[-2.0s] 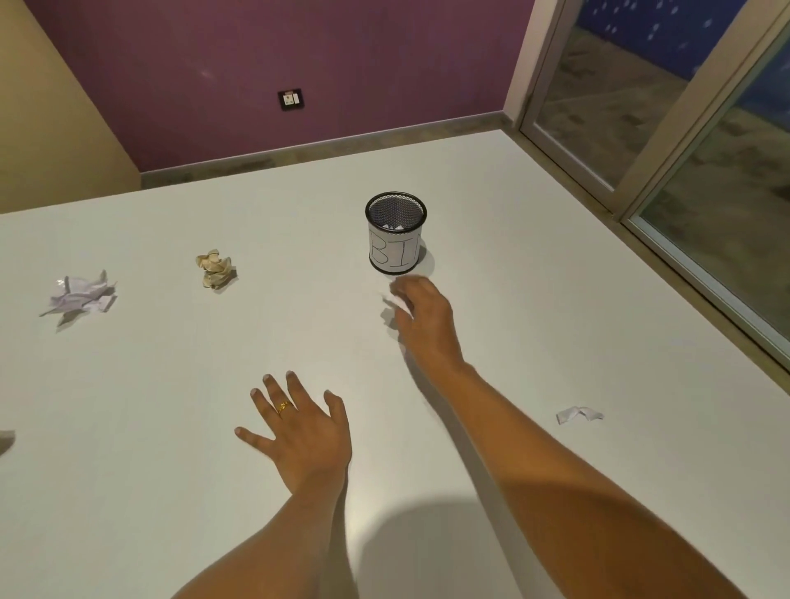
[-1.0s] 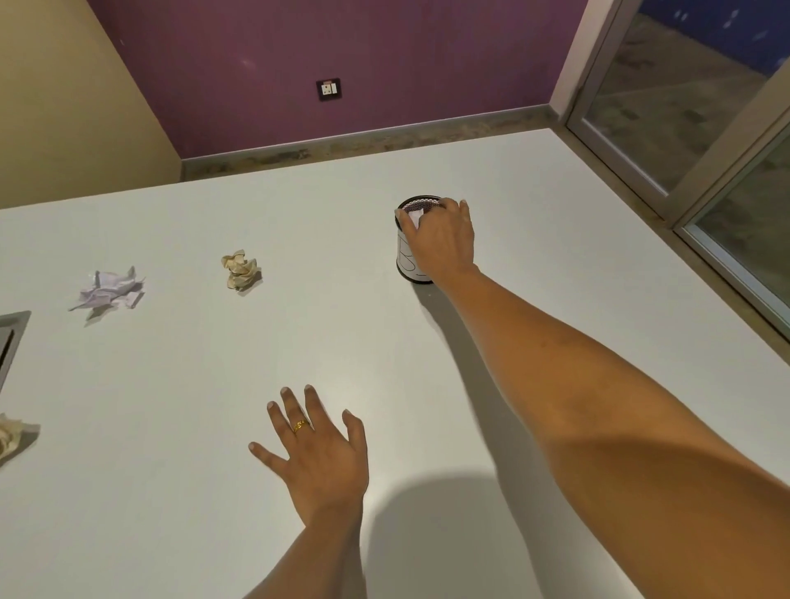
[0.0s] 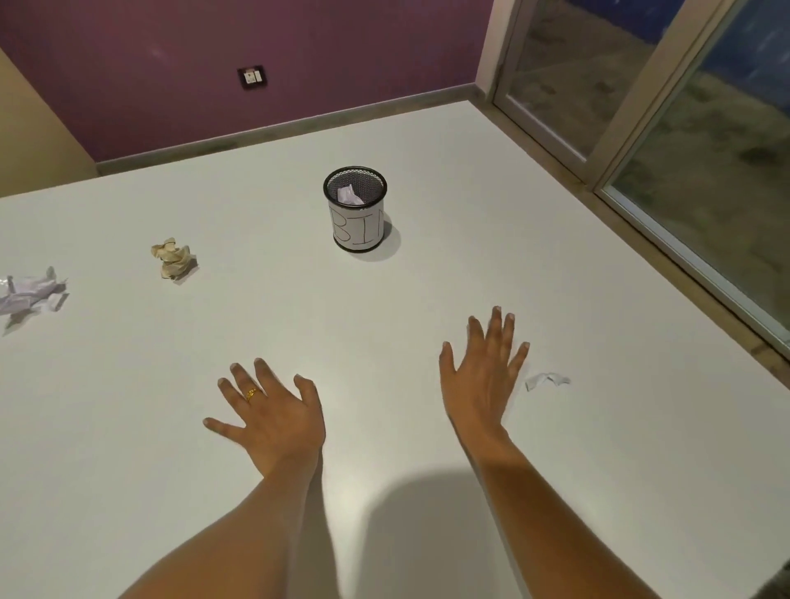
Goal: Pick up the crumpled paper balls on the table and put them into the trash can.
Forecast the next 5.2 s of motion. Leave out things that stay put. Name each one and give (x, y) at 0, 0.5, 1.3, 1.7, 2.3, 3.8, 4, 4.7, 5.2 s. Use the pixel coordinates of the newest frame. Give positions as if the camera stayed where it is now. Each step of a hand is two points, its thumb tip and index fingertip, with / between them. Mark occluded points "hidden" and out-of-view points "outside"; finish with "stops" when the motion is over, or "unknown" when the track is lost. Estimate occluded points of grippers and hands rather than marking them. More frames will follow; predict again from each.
thin white paper strip: (547, 378) (479, 317) (370, 221) (362, 206) (350, 187) (350, 187) hidden hidden hidden
small beige paper ball: (173, 258) (173, 258) (173, 258) (173, 258) (173, 258) hidden (344, 167) (358, 191) (367, 206)
left hand: (295, 383)/(255, 367) (295, 383)/(255, 367) (295, 382)/(256, 366) (295, 380)/(261, 370) (294, 382)/(266, 374) (258, 183)/(273, 161) (331, 166)/(345, 140) (367, 191)/(361, 195) (334, 158)/(336, 161)
right hand: (449, 345)/(475, 320) (507, 383)/(516, 350) (375, 223)/(367, 216) (358, 182)/(349, 166) (342, 315)/(350, 286) stops

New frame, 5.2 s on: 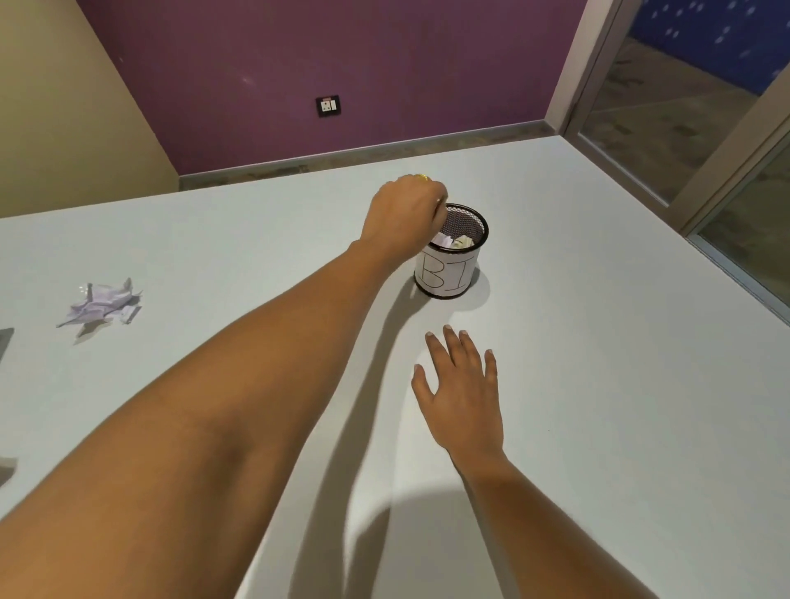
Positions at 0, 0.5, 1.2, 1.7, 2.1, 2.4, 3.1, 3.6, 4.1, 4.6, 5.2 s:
large white crumpled paper: (100, 305) (100, 305) (125, 287) (295, 210) (436, 178) (473, 218) (459, 210) (453, 216) (448, 227) stops
left hand: (439, 189)/(437, 192) (193, 277)/(181, 256) (128, 306)/(125, 306) (294, 228)/(294, 230) (431, 199)/(434, 191) (442, 232)/(448, 242) (466, 220)/(461, 229) (468, 231)/(460, 234) (423, 227)/(418, 244) (204, 350)/(191, 337) (202, 348)/(174, 327)
right hand: (422, 365)/(431, 337) (422, 368)/(434, 341) (422, 367)/(434, 344) (423, 367)/(434, 343) (424, 367)/(434, 343) (425, 368)/(435, 345) (425, 366)/(434, 344) (424, 370)/(435, 348) (425, 366)/(434, 344) (422, 368)/(434, 343) (269, 317)/(265, 277)

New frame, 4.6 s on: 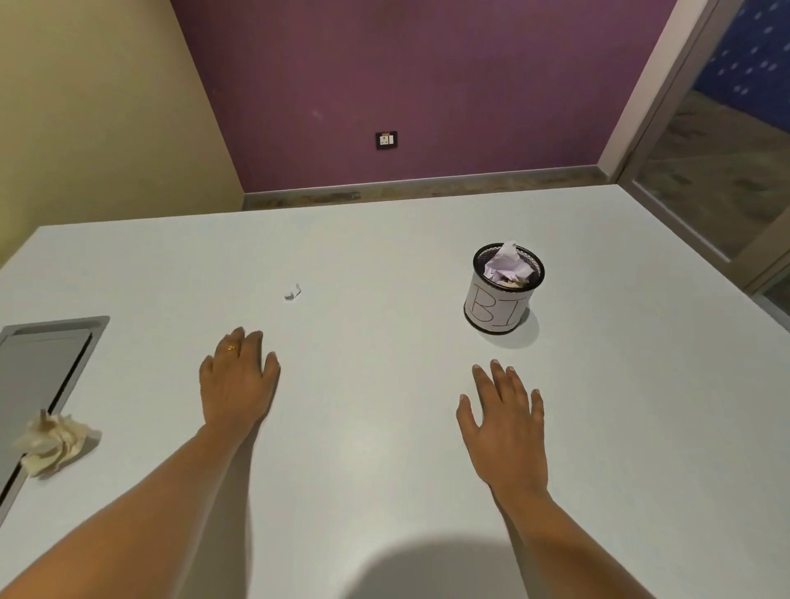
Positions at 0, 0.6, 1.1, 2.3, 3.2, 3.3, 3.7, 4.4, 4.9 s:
large beige crumpled paper: (52, 442) (52, 442) (52, 442) (52, 442) (52, 442) (52, 442) (124, 417) (390, 310) (498, 255)
left hand: (266, 355)/(254, 341) (264, 353)/(241, 331) (266, 352)/(243, 332) (261, 362)/(245, 346) (143, 531)/(134, 515) (148, 523)/(132, 502) (122, 507)/(123, 488) (222, 484)/(213, 459) (360, 398)/(349, 387)
right hand: (468, 398)/(479, 376) (327, 331)/(327, 294) (311, 314)/(301, 323) (501, 257)/(493, 257) (6, 473)/outside (2, 479)/outside (131, 432)/(124, 428) (394, 330)/(397, 334) (512, 264)/(503, 263)

